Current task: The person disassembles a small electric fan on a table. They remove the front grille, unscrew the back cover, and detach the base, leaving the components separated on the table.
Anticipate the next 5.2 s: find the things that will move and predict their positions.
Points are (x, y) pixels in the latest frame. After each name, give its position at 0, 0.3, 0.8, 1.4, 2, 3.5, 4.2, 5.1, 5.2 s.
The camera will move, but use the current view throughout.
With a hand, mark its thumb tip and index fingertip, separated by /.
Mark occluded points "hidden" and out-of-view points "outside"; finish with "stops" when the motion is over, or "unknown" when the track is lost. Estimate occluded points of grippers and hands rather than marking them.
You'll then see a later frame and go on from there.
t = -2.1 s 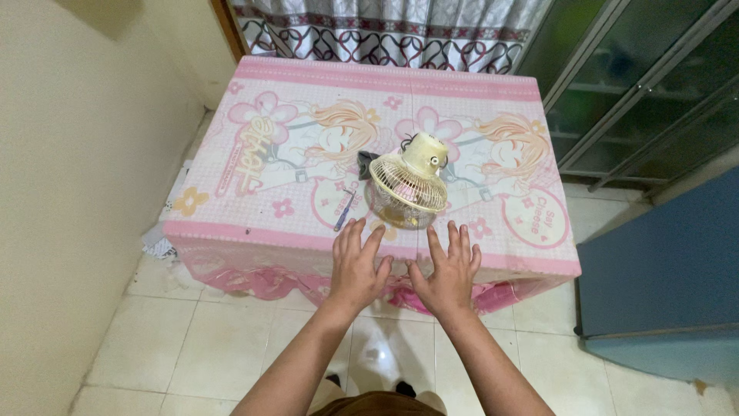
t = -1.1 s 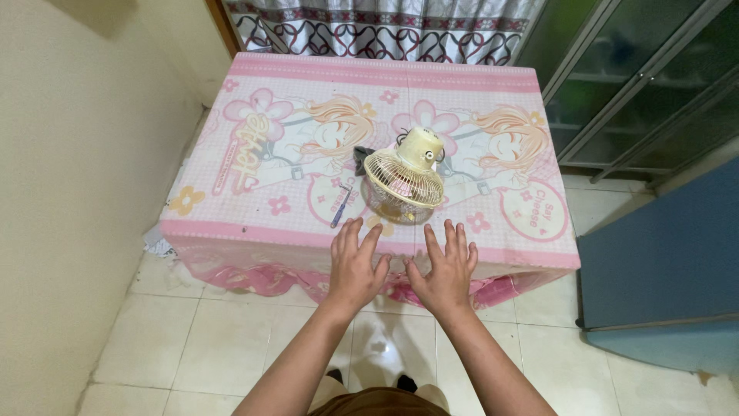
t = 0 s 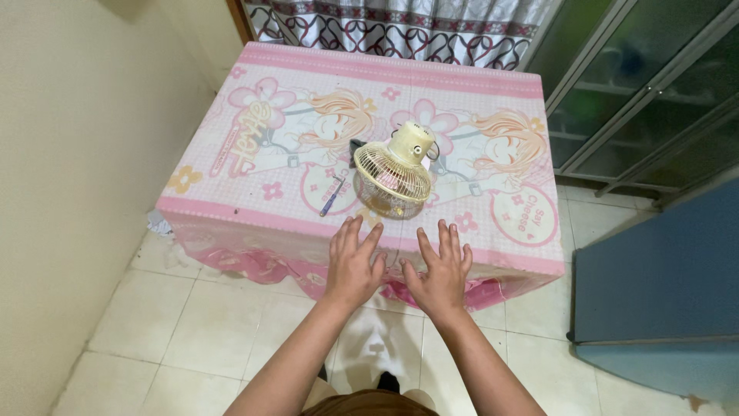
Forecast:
small cream and pink electric fan: (395, 170) (395, 170) (395, 170) (387, 146) (396, 138) (392, 142) (401, 187) stops
round white wire front grille: (387, 199) (387, 199) (387, 199) (385, 185) (394, 177) (398, 151) (403, 200) stops
left hand: (383, 256)/(379, 224) (384, 256)/(378, 219) (372, 233)/(359, 199) (368, 205)/(356, 156) (378, 205)/(369, 154) (392, 153)/(378, 129) (403, 197)/(400, 177) (406, 209)/(397, 192) (415, 218)/(417, 182)
right hand: (404, 265)/(419, 230) (401, 268)/(427, 224) (401, 253)/(422, 210) (407, 226)/(434, 179) (410, 222)/(437, 176) (461, 186)/(453, 192) (442, 242)/(438, 247) (447, 239)/(443, 244) (443, 239)/(442, 241)

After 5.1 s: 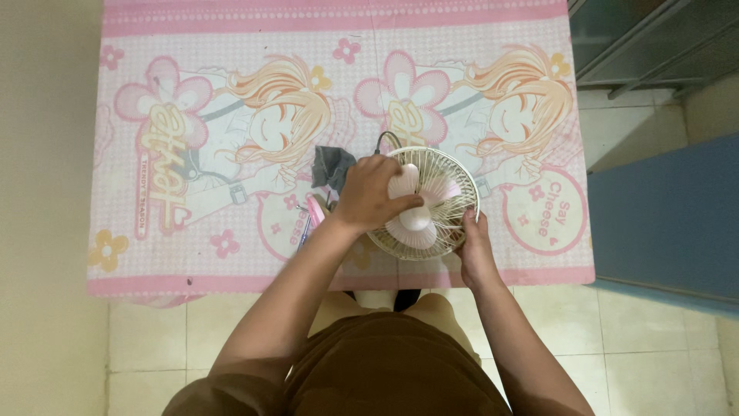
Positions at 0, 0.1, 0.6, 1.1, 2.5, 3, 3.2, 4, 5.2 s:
round white wire front grille: (417, 213) (418, 207) (415, 208) (409, 201) (405, 217) (406, 218) (405, 222) stops
left hand: (420, 204)/(402, 172) (435, 218)/(429, 163) (425, 227)/(438, 181) (429, 249)/(444, 196) (427, 190)/(408, 172) (418, 179)/(408, 186) (416, 183)/(408, 189) (427, 164)/(423, 167) (394, 160)/(400, 158)
right hand: (471, 210)/(463, 206) (466, 212)/(462, 204) (474, 212)/(459, 201) (465, 215)/(453, 203) (465, 190)/(451, 181) (466, 180)/(446, 180) (468, 184)/(448, 181) (428, 215)/(454, 190) (399, 246)/(440, 201)

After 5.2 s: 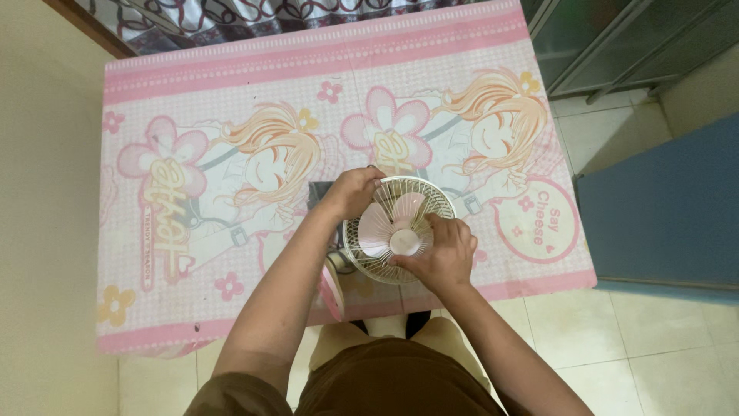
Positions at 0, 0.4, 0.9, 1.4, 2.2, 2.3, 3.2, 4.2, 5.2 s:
small cream and pink electric fan: (395, 233) (393, 233) (391, 235) (391, 228) (399, 227) (402, 223) (403, 214) (406, 220) (399, 211)
round white wire front grille: (403, 239) (401, 239) (392, 244) (398, 233) (403, 234) (406, 230) (406, 222) (409, 229) (401, 210)
left hand: (380, 182)/(386, 180) (376, 181)/(381, 181) (395, 183)/(395, 174) (389, 240)/(383, 181) (394, 250)/(389, 204) (396, 246)/(388, 205) (374, 247)/(372, 220) (386, 238)/(370, 233) (387, 257)/(365, 231)
right hand: (394, 263)/(427, 215) (393, 262)/(418, 230) (387, 269)/(413, 269) (397, 256)/(409, 241) (418, 244)/(425, 229) (428, 244)/(430, 229) (452, 212)/(457, 203) (474, 203)/(448, 203) (465, 204)/(450, 199)

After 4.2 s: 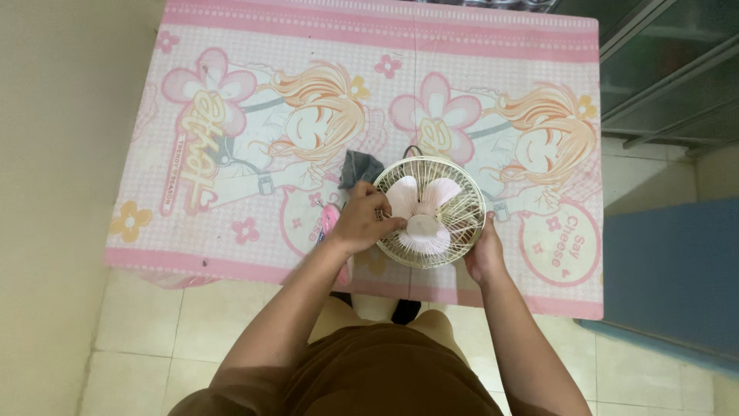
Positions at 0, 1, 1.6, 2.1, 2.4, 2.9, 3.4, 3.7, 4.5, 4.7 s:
small cream and pink electric fan: (423, 214) (418, 204) (416, 207) (421, 215) (421, 218) (418, 217) (411, 213) (406, 209) (418, 217) (419, 217)
round white wire front grille: (425, 223) (422, 203) (337, 149) (268, 168) (275, 172) (272, 174) stops
left hand: (401, 226)/(386, 217) (397, 244)/(383, 214) (332, 204)/(309, 191) (280, 205)/(257, 204) (285, 207)/(263, 206) (276, 197)/(260, 194) (400, 221)/(399, 190) (390, 225)/(390, 200) (385, 190)/(384, 185) (383, 194)/(389, 188)
right hand: (491, 215)/(465, 208) (482, 214)/(468, 206) (449, 234)/(469, 208) (447, 243)/(472, 222) (448, 245)/(472, 228) (447, 245)/(468, 228) (439, 243)/(475, 225) (430, 238)/(449, 220) (424, 235)/(436, 221) (427, 227)/(435, 222)

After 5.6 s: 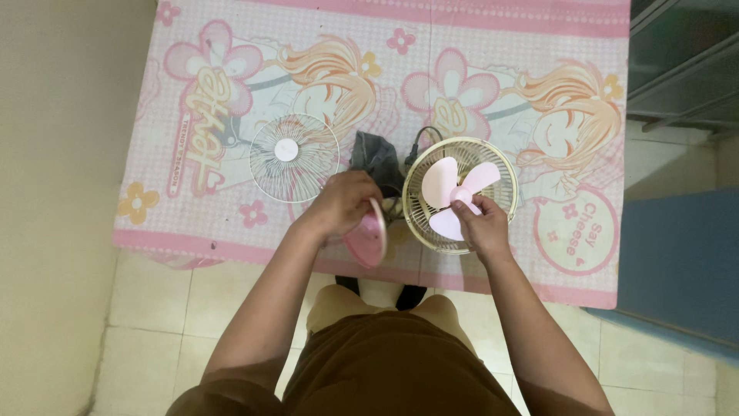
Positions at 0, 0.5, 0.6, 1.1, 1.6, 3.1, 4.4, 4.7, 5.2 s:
small cream and pink electric fan: (441, 199) (417, 204) (413, 206) (419, 186) (428, 189) stops
blue-handled screwdriver: hidden hidden hidden hidden hidden (363, 154) (411, 164) (414, 165) (423, 152)
left hand: (372, 206)/(376, 204) (416, 177)/(421, 170) (419, 160)/(419, 158) (414, 129)/(414, 131) (414, 138)/(416, 141) (354, 165)/(346, 144) (402, 178)/(419, 160) (407, 179)/(423, 164) (431, 163)/(426, 144)
right hand: (456, 202)/(461, 200) (460, 184)/(455, 191) (456, 184)/(451, 188) (458, 187)/(456, 185) (483, 202)/(465, 185) (437, 199)/(442, 181) (426, 204)/(431, 191) (425, 205)/(430, 191) (419, 207)/(426, 192)

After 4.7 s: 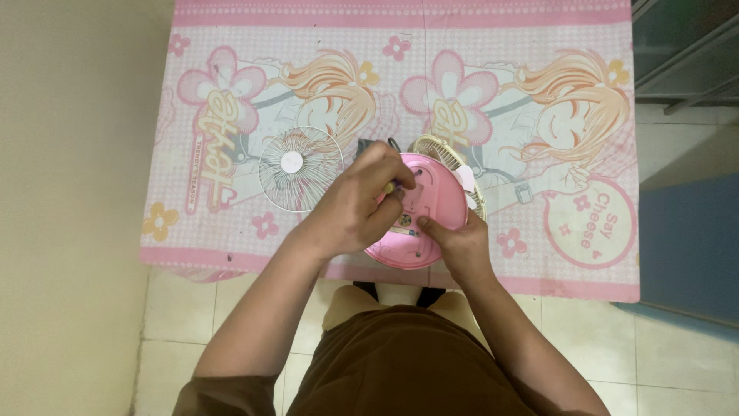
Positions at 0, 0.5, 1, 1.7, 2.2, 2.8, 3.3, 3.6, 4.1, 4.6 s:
blue-handled screwdriver: (397, 184) (406, 170) (405, 171) (408, 160) (408, 169) (407, 171) (399, 169) (401, 169) (408, 174) (405, 176)
left hand: (394, 198)/(408, 182) (418, 180)/(411, 162) (410, 184)/(412, 161) (419, 167)/(415, 147) (408, 170)/(406, 161) (406, 176)/(411, 158) (393, 178)/(401, 161) (392, 175)/(402, 158) (408, 180)/(409, 165) (410, 183)/(406, 173)
right hand: (422, 220)/(428, 206) (416, 222)/(423, 207) (421, 220)/(427, 204) (427, 210)/(434, 200) (431, 208)/(439, 190) (430, 209)/(436, 194) (430, 210)/(439, 195) (430, 209)/(434, 197) stops

